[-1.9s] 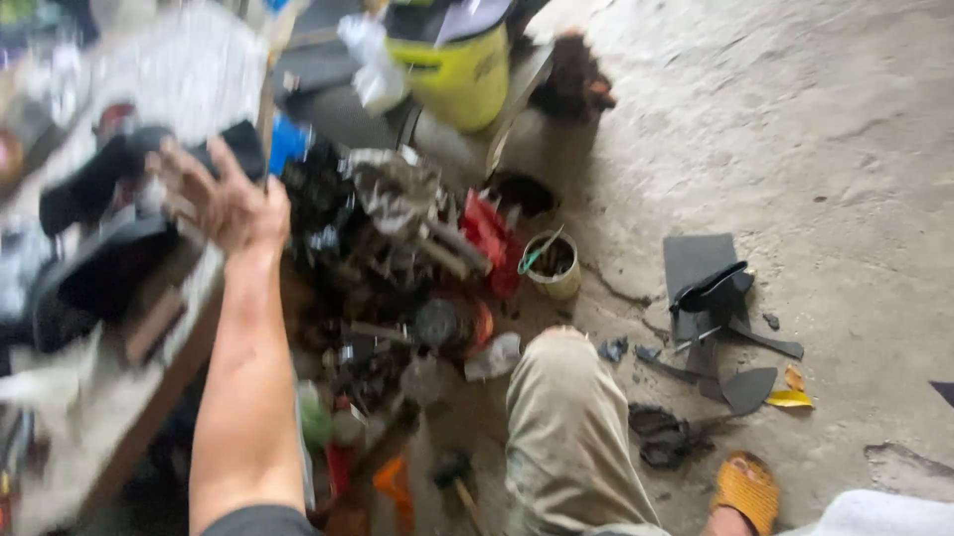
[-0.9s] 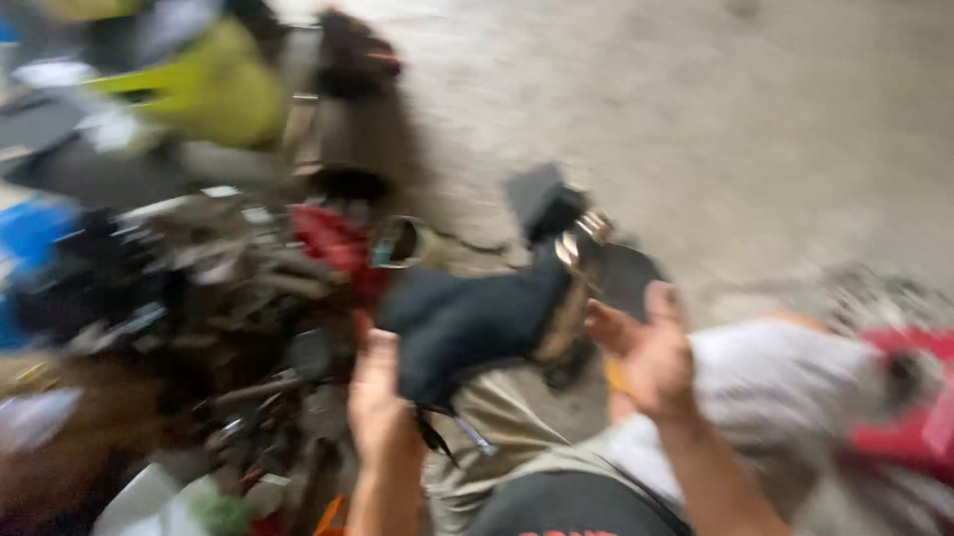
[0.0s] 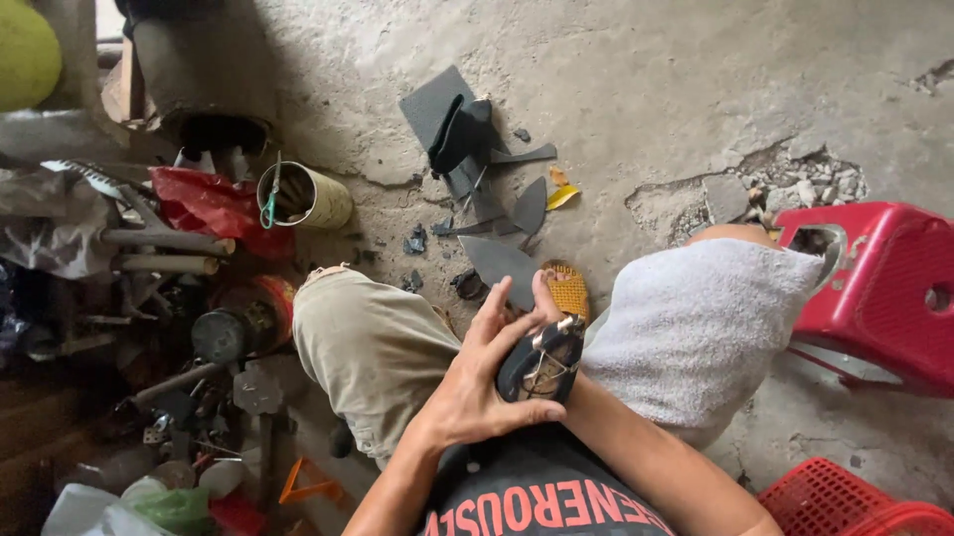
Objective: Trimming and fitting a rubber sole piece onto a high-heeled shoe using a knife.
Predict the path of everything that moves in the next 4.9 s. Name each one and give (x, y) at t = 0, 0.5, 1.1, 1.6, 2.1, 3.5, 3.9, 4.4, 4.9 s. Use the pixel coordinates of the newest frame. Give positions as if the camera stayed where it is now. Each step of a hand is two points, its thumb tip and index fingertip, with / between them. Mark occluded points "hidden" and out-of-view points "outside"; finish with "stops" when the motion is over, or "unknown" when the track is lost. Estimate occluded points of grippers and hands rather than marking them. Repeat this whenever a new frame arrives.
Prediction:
black high-heeled ankle boot with gold toe trim: (537, 369) (433, 346) (426, 383) (433, 390) (443, 406) (462, 390) (457, 398) (458, 399) (449, 374)
pointed black rubber sole piece: (501, 265) (537, 262) (423, 349) (444, 367) (456, 388) (475, 374) (466, 410) (467, 411) (475, 355)
left hand: (555, 413)/(542, 315) (462, 336)/(438, 309) (385, 324)/(419, 310) (411, 351)/(441, 323) (419, 364)/(457, 338) (446, 358)/(480, 326) (435, 405)/(466, 360) (437, 404)/(466, 358) (433, 329)/(472, 313)
right hand: (544, 273)/(497, 300) (584, 265)/(554, 277) (428, 418)/(427, 358) (430, 436)/(439, 360) (446, 455)/(445, 366) (460, 441)/(476, 345) (449, 461)/(465, 395) (449, 460)/(463, 397) (475, 398)/(466, 321)

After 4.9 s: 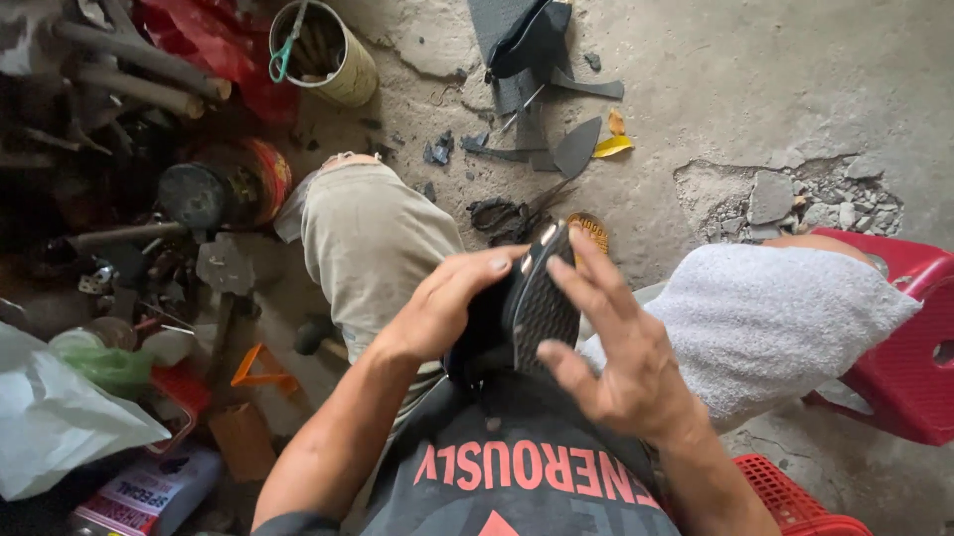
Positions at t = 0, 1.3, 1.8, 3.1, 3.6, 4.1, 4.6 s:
black high-heeled ankle boot with gold toe trim: (499, 316) (501, 310) (442, 297) (446, 299) (465, 303) (477, 289) (533, 305)
pointed black rubber sole piece: (547, 305) (533, 327) (398, 303) (400, 286) (431, 277) (453, 307) (555, 305)
left hand: (503, 263)/(542, 254) (525, 348)/(530, 298) (369, 284)/(392, 254) (378, 257)/(417, 244) (412, 250)/(443, 235) (453, 309)/(463, 273) (558, 286)/(556, 278)
right hand: (542, 353)/(554, 266) (503, 381)/(522, 331) (449, 383)/(485, 287) (434, 335)/(443, 262) (473, 326)/(468, 293) (495, 360)/(508, 349) (533, 371)/(561, 272)

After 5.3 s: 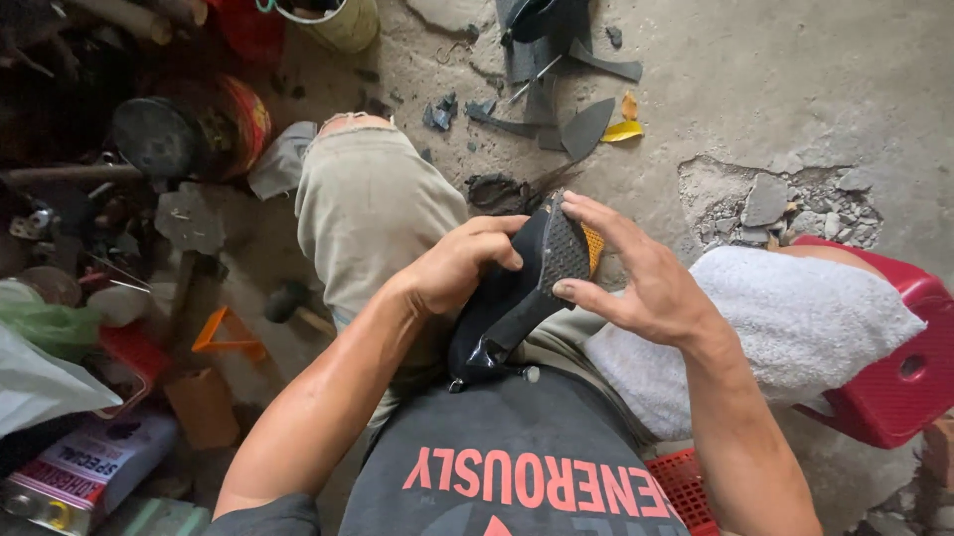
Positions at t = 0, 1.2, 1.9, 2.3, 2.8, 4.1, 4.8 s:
black high-heeled ankle boot with gold toe trim: (507, 298) (496, 302) (490, 305) (465, 367) (512, 334) (430, 304) (513, 303)
pointed black rubber sole piece: (565, 250) (537, 250) (536, 268) (487, 381) (528, 357) (386, 320) (534, 307)
left hand: (514, 261)/(550, 249) (507, 276)/(537, 238) (515, 320)/(535, 255) (492, 435)/(495, 343) (532, 384)/(535, 326) (379, 319)/(388, 285) (540, 328)/(530, 286)
right hand: (561, 292)/(562, 207) (535, 285)/(536, 204) (523, 321)/(537, 225) (479, 435)/(496, 391) (528, 408)/(527, 382) (445, 356)/(434, 335) (535, 377)/(562, 359)

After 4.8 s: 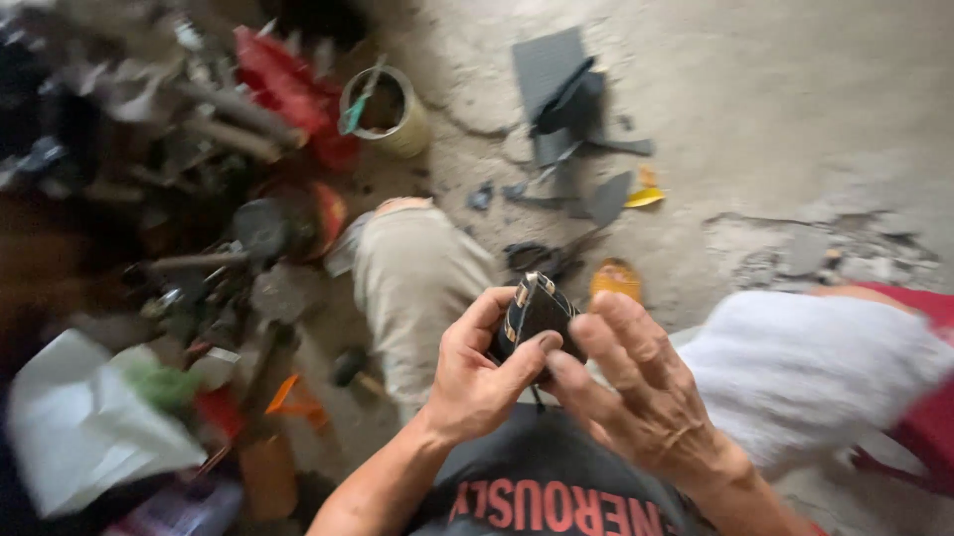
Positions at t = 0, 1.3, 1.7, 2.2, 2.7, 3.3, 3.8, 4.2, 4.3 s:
black high-heeled ankle boot with gold toe trim: (525, 320) (513, 346) (538, 350) (560, 414) (579, 400) (795, 379) (748, 482) (728, 476) (730, 474)
pointed black rubber sole piece: (543, 323) (553, 302) (574, 352) (589, 382) (608, 348) (662, 281) (682, 374) (684, 383) (692, 390)
left hand: (547, 338)/(539, 307) (548, 307)/(547, 275) (563, 355)/(573, 321) (576, 344)/(586, 254) (595, 305)/(619, 227) (626, 387)/(627, 303) (629, 411)/(639, 365) (622, 409)/(641, 379) (626, 412)/(643, 381)
right hand: (549, 386)/(562, 357) (545, 350)/(550, 274) (557, 447)/(570, 347) (616, 390)/(594, 387) (642, 356)/(617, 353) (666, 331)/(685, 278) (708, 411)/(672, 374) (719, 421)/(686, 392) (725, 424)/(696, 383)

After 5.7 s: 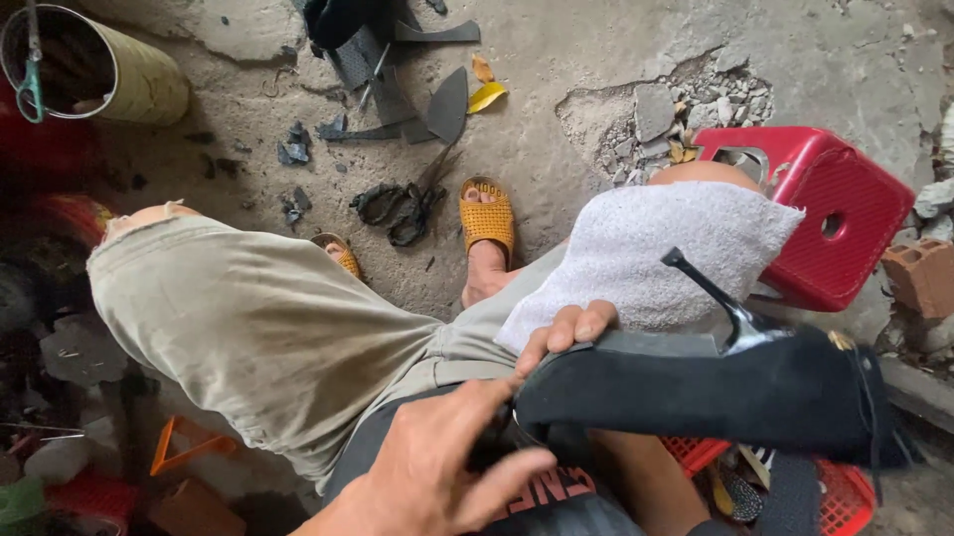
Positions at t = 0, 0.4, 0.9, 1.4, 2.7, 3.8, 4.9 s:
black high-heeled ankle boot with gold toe trim: (701, 395) (684, 262) (582, 197) (598, 124) (489, 76) stops
pointed black rubber sole piece: (552, 362) (503, 347) (477, 259) (463, 229) (430, 199) (552, 70) (532, 248)
large scissors with black wrapped handles: (402, 205) (402, 205) (402, 205) (402, 205) (402, 205) (402, 205) (437, 317)
left hand: (542, 454)/(521, 384) (477, 382)/(488, 360) (474, 374)/(467, 257) (438, 240)/(436, 197) (406, 208)/(399, 181) (399, 229)/(388, 212) (428, 353)/(416, 290)
right hand: (624, 337)/(586, 324) (578, 299)/(562, 262) (524, 243)/(485, 214) (524, 156)/(483, 126) (474, 79)/(426, 135) (541, 27)/(542, 40) (535, 208)/(530, 215)

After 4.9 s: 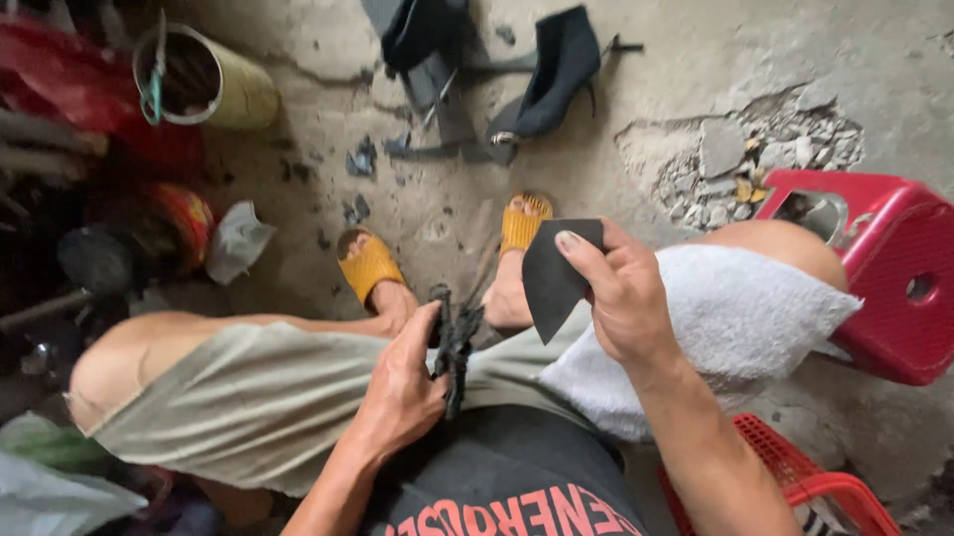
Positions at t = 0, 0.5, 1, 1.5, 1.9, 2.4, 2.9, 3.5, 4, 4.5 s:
pointed black rubber sole piece: (558, 275) (539, 314) (535, 315) (539, 312) (542, 311) (541, 311) (546, 308) (545, 300) (541, 270) (508, 191)
large scissors with black wrapped handles: (459, 331) (480, 341) (481, 341) (485, 341) (486, 341) (490, 338) (494, 333) (499, 327) (443, 220) (439, 223)
left hand: (447, 364)/(444, 302) (450, 403)/(455, 350) (450, 402)/(456, 345) (455, 396)/(456, 359) (459, 395)/(454, 370) (459, 388)/(464, 344) (467, 383)/(465, 364) (471, 374)/(481, 349) (439, 254)/(421, 245) (455, 251)/(447, 245)
right hand: (565, 236)/(559, 243) (546, 279)/(539, 273) (541, 280)/(535, 268) (543, 280)/(539, 266) (546, 280)/(541, 268) (543, 284)/(538, 273) (548, 284)/(544, 269) (540, 284)/(535, 273) (563, 232)/(549, 239) (498, 150)/(506, 120)

